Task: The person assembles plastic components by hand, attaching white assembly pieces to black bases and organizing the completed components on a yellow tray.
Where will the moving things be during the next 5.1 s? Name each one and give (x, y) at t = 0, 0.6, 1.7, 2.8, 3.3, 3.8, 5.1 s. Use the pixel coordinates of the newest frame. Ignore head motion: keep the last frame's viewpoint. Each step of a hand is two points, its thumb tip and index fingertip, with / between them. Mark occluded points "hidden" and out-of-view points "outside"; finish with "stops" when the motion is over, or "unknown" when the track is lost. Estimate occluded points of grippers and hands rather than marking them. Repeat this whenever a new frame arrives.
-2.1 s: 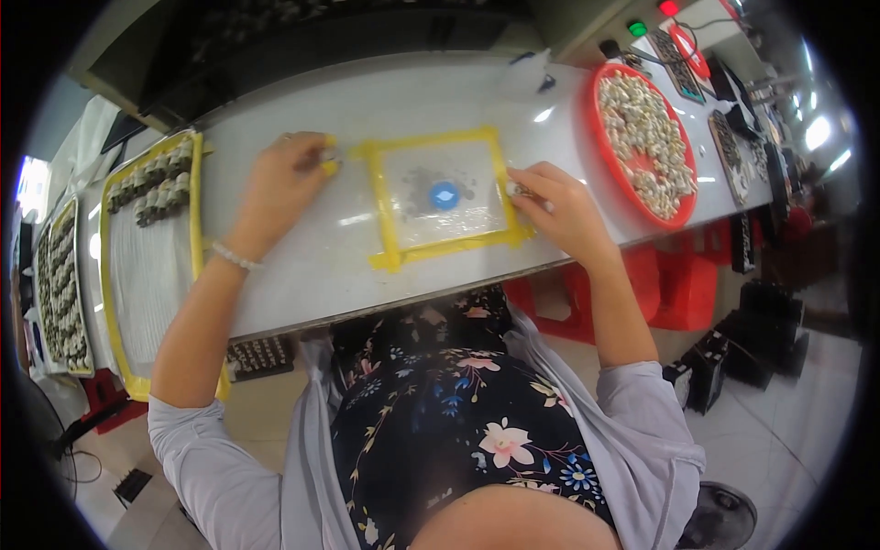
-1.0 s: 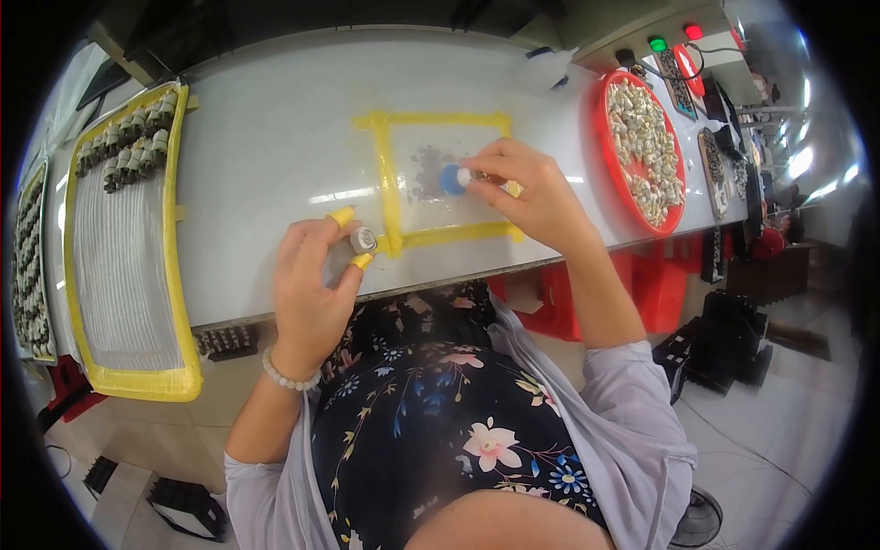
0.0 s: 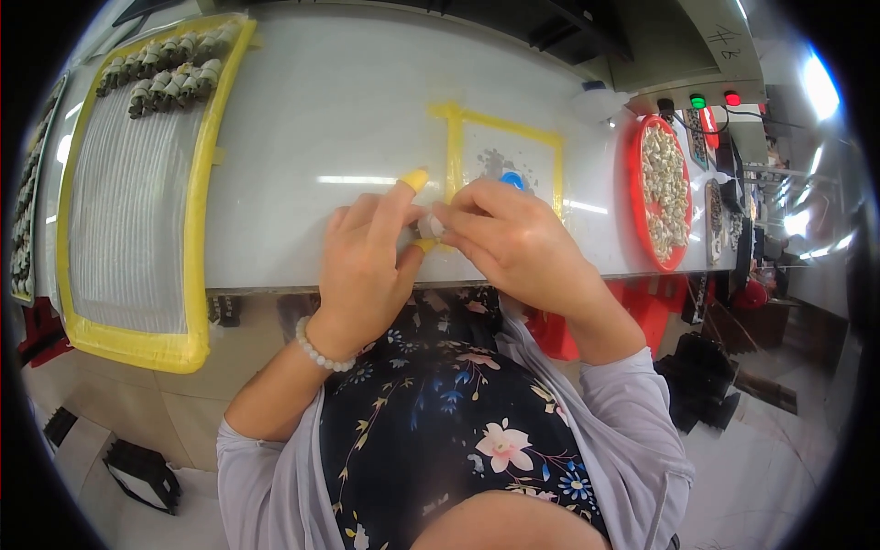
black base with white collar: (414, 230) (392, 222) (112, 120) hidden hidden hidden hidden
white assembly piece: (433, 225) (413, 221) (123, 107) hidden hidden hidden hidden
handful of white assembly pieces: hidden hidden hidden (681, 177) (593, 186) (580, 172) (576, 170)
left hand: (410, 246)/(416, 176) (388, 238)/(380, 185) (120, 124)/(111, 101) outside outside outside outside
right hand: (453, 239)/(440, 215) (538, 200)/(545, 162) (640, 170)/(657, 163) (663, 172)/(666, 167) (572, 189)/(588, 172) (560, 179)/(575, 165) (556, 173)/(568, 162)

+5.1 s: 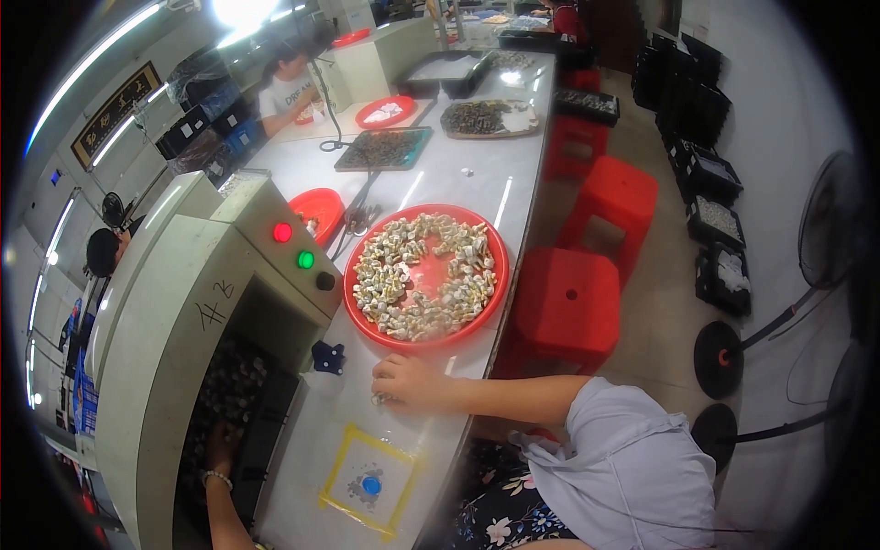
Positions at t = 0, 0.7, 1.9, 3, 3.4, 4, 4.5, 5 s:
black base with white collar: hidden hidden hidden (374, 541) (389, 530) (379, 535) stops
white assembly piece: hidden hidden (411, 388) (429, 444) (426, 453) (412, 454) (400, 453) (378, 476)
left hand: (233, 437)/(230, 428) (217, 427)/(212, 426) (345, 535)/(309, 524) (381, 542)/(362, 538) (399, 534)/(381, 530) (390, 540)/(371, 533) stops
right hand: (388, 403)/(379, 393) (388, 403)/(379, 392) (420, 391)/(407, 381) (432, 454)/(419, 445) (430, 459)/(415, 455) (419, 455)/(397, 451) (408, 454)/(387, 454) (386, 477)/(370, 474)

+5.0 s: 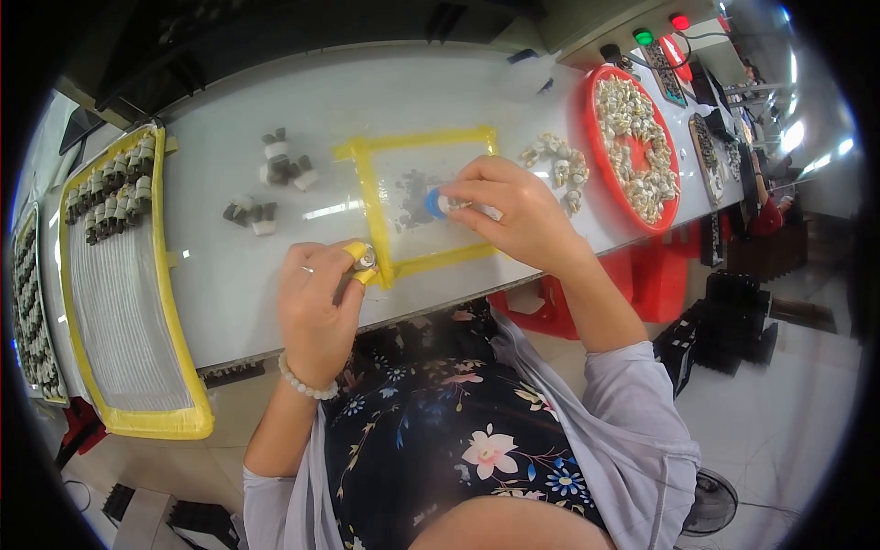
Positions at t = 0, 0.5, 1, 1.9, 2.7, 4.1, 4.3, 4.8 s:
white assembly piece: (454, 205) (454, 203) (465, 198) (387, 252) (381, 249) hidden hidden hidden
black base with white collar: (263, 219) (263, 219) (263, 219) (263, 219) (263, 219) (263, 219) (275, 230) (288, 244)
white assembly piece: hidden hidden hidden hidden hidden (518, 183) (516, 182) (457, 200)
left hand: (354, 278)/(357, 251) (357, 276)/(358, 249) (356, 277)/(349, 236) (365, 273)/(353, 226) (357, 274)/(353, 240) (241, 259)/(224, 211) (285, 241)/(271, 208) (278, 291)/(291, 254)
right hand: (459, 216)/(450, 193) (462, 211)/(452, 193) (464, 215)/(455, 187) (403, 264)/(386, 242) (514, 181)/(516, 156) (529, 192)/(522, 172) (522, 193)/(521, 171) (461, 212)/(450, 188)

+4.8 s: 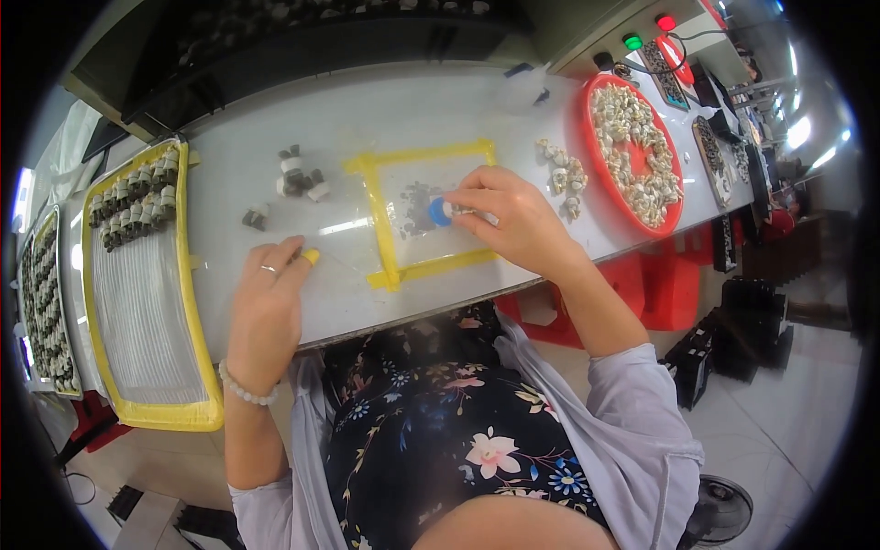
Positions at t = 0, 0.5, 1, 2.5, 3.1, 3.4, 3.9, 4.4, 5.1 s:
black base with white collar: (301, 250) (313, 263) (382, 276) (373, 273) (281, 291) (89, 272) (105, 238) hidden hidden
white assembly piece: (458, 209) (450, 209) (467, 201) (386, 270) (302, 274) (95, 253) (103, 227) hidden hidden
black base with white collar: (256, 217) (256, 217) (256, 217) (256, 217) (256, 217) (256, 217) (256, 217) (256, 217) (338, 288)
white assembly piece: hidden hidden hidden hidden hidden (549, 204) (545, 216) (519, 215) (462, 212)
left hand: (292, 293)/(305, 259) (317, 285)/(314, 254) (373, 295)/(378, 266) (376, 286)/(362, 248) (287, 307)/(266, 283) (97, 274)/(85, 261) (109, 253)/(101, 233) (182, 233)/(166, 199) (343, 310)/(338, 270)
right hand: (462, 220)/(451, 198) (460, 218)/(450, 205) (468, 219)/(459, 193) (411, 285)/(392, 260) (569, 209)/(575, 194) (535, 198)/(536, 179) (535, 209)/(531, 188) (528, 224)/(523, 205) (471, 220)/(462, 200)

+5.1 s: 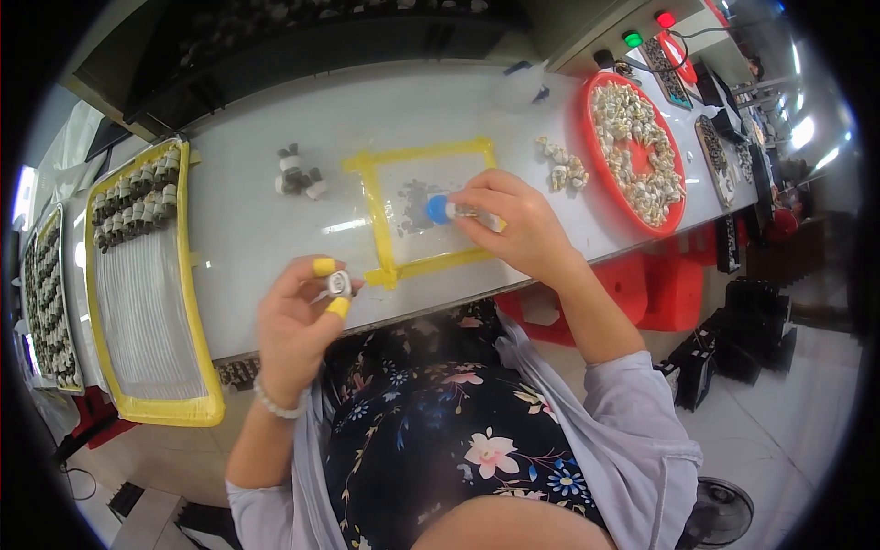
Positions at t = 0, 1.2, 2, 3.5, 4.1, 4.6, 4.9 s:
black base with white collar: (335, 285) (382, 273) (378, 280) (99, 239) hidden hidden hidden
white assembly piece: (461, 210) (428, 246) (390, 273) (101, 226) hidden hidden hidden
black base with white collar: (289, 183) (289, 183) (289, 183) (289, 183) (289, 183) (281, 204) (322, 286)
white assembly piece: hidden hidden hidden (567, 196) (552, 200) (463, 203) (447, 208)
left hand: (341, 307)/(336, 267) (381, 288)/(360, 238) (387, 289)/(362, 240) (103, 243)/(95, 231) (197, 224)/(190, 182) (276, 224)/(284, 191) (328, 300)/(322, 270)
right hand: (469, 218)/(461, 198) (437, 258)/(421, 232) (409, 281)/(393, 267) (554, 189)/(556, 169) (538, 198)/(536, 176) (468, 213)/(457, 191) (457, 215)/(448, 204)

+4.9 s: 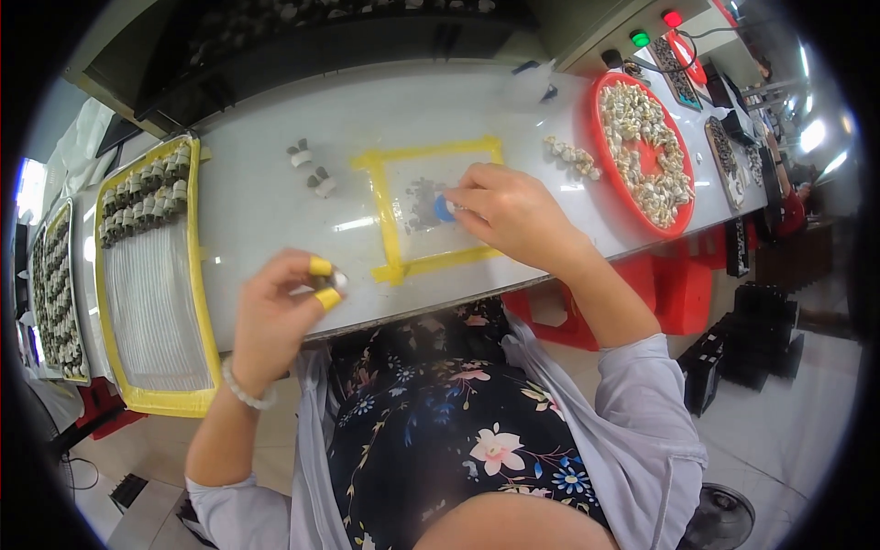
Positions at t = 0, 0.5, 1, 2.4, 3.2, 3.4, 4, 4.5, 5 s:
black base with white collar: (330, 282) (358, 269) (362, 271) (391, 282) (199, 295) (156, 283) (167, 263) (178, 245) (178, 245)
white assembly piece: (455, 206) (455, 203) (466, 200) (407, 276) (216, 264) (167, 258) (179, 230) stops
black base with white collar: (320, 181) (320, 181) (320, 181) (320, 181) (320, 181) (320, 181) (320, 181) (336, 221) (381, 276)
white assembly piece: hidden hidden hidden hidden hidden (588, 196) (550, 199) (515, 211) (456, 207)
left hand: (335, 295)/(330, 266) (361, 283)/(353, 264) (358, 290)/(355, 266) (390, 297)/(391, 258) (222, 304)/(199, 277) (172, 282)/(157, 259) (236, 256)/(223, 212) (339, 240)/(335, 214) (383, 290)/(382, 267)
right hand: (465, 213)/(455, 202) (464, 210)/(463, 203) (466, 209)/(456, 191) (425, 285)/(410, 266) (602, 185)/(598, 171) (581, 200)/(581, 185) (552, 211)/(547, 191) (516, 223)/(507, 199) (463, 216)/(453, 201)

